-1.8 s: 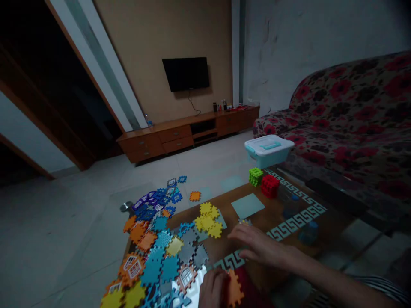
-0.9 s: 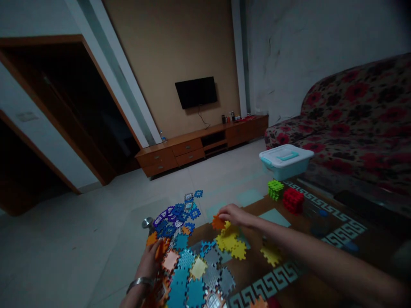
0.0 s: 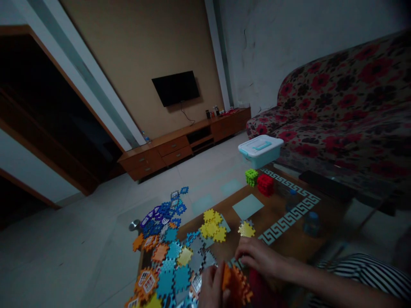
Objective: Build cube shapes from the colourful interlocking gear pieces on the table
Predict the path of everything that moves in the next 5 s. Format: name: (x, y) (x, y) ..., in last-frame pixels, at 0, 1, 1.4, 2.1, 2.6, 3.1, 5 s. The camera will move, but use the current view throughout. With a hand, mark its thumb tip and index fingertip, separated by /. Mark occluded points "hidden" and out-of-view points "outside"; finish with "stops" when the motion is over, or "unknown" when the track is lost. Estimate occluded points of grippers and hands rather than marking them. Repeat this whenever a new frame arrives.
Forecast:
stack of orange gear pieces: (240, 287) (243, 292) (244, 292) (242, 299) hidden hidden (239, 301)
right hand: (244, 262)/(237, 263) (256, 306)/(247, 283) (253, 305)/(243, 286) (253, 288)/(240, 280) (154, 274)/(155, 259) (169, 249)/(169, 252) (241, 291)/(234, 288)

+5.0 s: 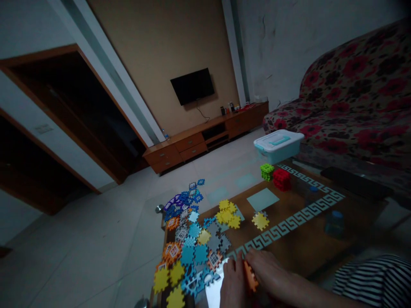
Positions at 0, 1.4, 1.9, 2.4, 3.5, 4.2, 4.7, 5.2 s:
stack of orange gear pieces: (250, 275) (245, 278) (242, 280) (242, 285) (244, 281) (244, 281) (249, 277) (258, 276)
left hand: (249, 297)/(240, 253) (180, 272)/(179, 257) (171, 282)/(172, 273) (170, 284)/(172, 276) (200, 282)/(199, 260) outside/(217, 267) (245, 292)/(241, 261) (253, 283)/(249, 257)
right hand: (252, 269)/(247, 267) (191, 220)/(191, 213) (248, 291)/(230, 271) (252, 297)/(228, 278) (201, 240)/(199, 232) (263, 261)/(250, 253) (255, 282)/(245, 278) (273, 249)/(263, 247)

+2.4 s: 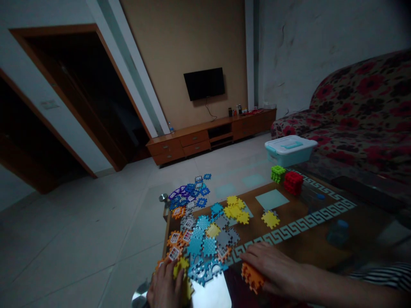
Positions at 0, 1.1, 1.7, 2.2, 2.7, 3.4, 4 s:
stack of orange gear pieces: (252, 276) (255, 273) (255, 273) (259, 270) (266, 271) (293, 224) (310, 196)
left hand: (175, 269)/(176, 262) (205, 270)/(204, 249) (235, 302)/(225, 257) (255, 283)/(249, 254) (262, 276)/(257, 251) (311, 189)/(306, 187) (266, 203)/(263, 194)
right hand: (266, 287)/(240, 267) (209, 230)/(207, 222) (273, 256)/(259, 248) (264, 275)/(254, 270) (285, 245)/(275, 242) (329, 187)/(320, 187) (311, 200)/(301, 197)

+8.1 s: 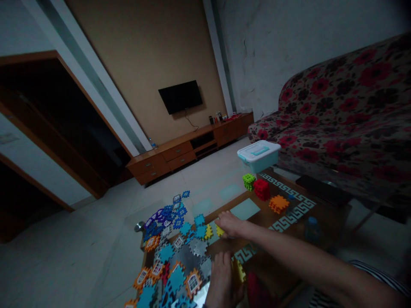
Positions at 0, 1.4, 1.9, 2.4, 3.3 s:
yellow gear piece: (209, 232) (208, 235) (221, 241) (231, 268) hidden
right hand: (225, 236)/(221, 227) (214, 243)/(208, 236) (229, 249)/(227, 242) (244, 277)/(237, 271) (247, 263)/(233, 259)

